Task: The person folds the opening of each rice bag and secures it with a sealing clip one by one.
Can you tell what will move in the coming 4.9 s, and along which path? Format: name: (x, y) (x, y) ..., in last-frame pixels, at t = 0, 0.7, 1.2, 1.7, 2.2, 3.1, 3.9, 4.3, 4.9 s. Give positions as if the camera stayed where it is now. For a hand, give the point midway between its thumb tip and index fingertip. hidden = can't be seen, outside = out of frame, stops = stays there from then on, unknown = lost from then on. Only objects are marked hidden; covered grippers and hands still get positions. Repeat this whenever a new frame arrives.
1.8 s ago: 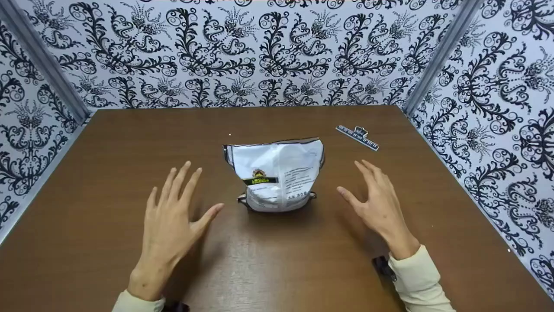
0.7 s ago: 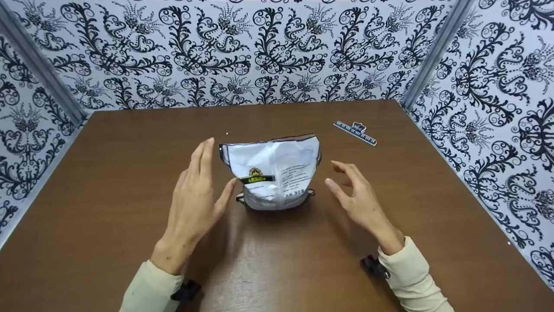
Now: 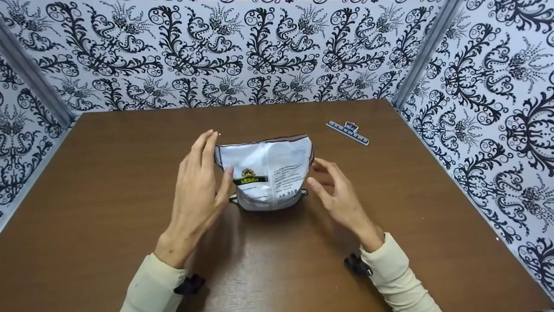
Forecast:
left hand: (225, 152) (242, 151) (251, 149) (263, 146) (273, 144) (289, 141) stops
right hand: (312, 173) (306, 175) (308, 173) (310, 172) (309, 169) (310, 167) (312, 159) stops

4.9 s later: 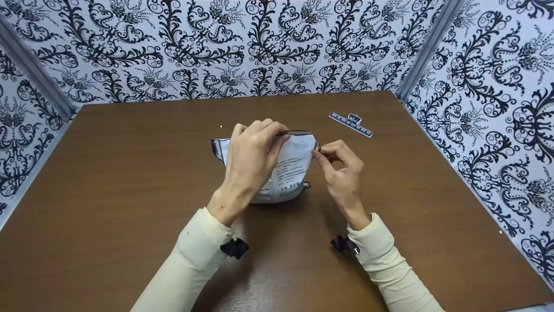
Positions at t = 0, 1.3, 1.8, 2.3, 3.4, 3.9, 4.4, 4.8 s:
right hand: (317, 156) (317, 155) (316, 156) (322, 146) (304, 148) (304, 148) (305, 148) (307, 153)

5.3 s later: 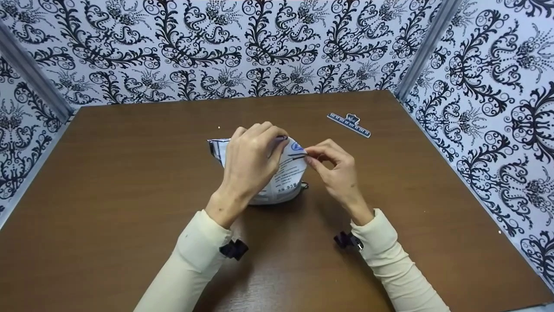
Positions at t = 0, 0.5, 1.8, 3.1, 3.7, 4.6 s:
right hand: (306, 158) (306, 158) (293, 143) (297, 147) (300, 151) (305, 159)

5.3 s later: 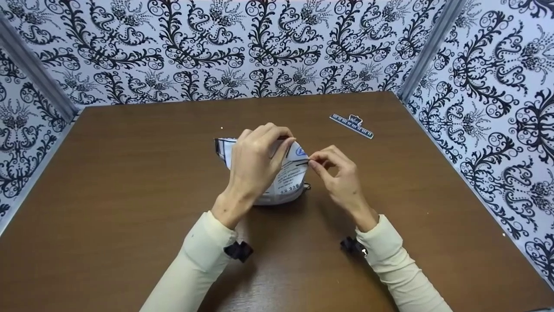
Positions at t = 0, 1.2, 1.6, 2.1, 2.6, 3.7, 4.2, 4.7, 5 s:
right hand: (311, 164) (313, 165) (313, 165) (313, 165) (318, 162) (348, 143) (352, 140) (361, 136) (364, 134)

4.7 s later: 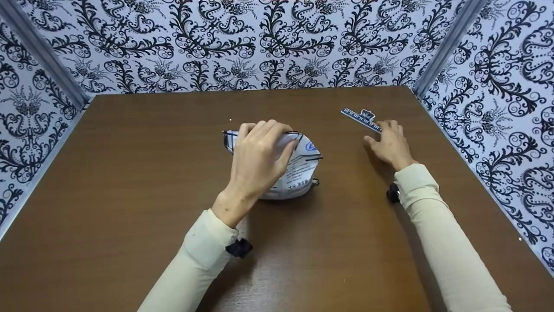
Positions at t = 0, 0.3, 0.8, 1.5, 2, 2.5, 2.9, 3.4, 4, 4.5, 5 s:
right hand: (374, 132) (376, 130) (377, 129) (374, 134) (367, 138) (363, 143) (366, 137) (374, 128) (371, 130) (370, 127) (372, 133)

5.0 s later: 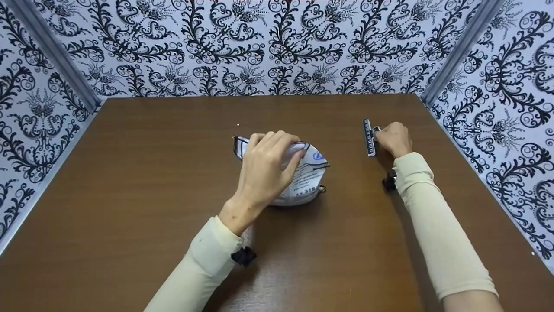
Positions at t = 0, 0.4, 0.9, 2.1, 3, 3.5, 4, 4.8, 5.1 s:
black and white sealing clip: (370, 137) (372, 136) (376, 139) (369, 132) (368, 130) (369, 135) (369, 142) (365, 152) (365, 155)
right hand: (379, 141) (380, 138) (382, 136) (377, 134) (378, 134) (381, 138) (379, 145) (376, 155) (376, 158)

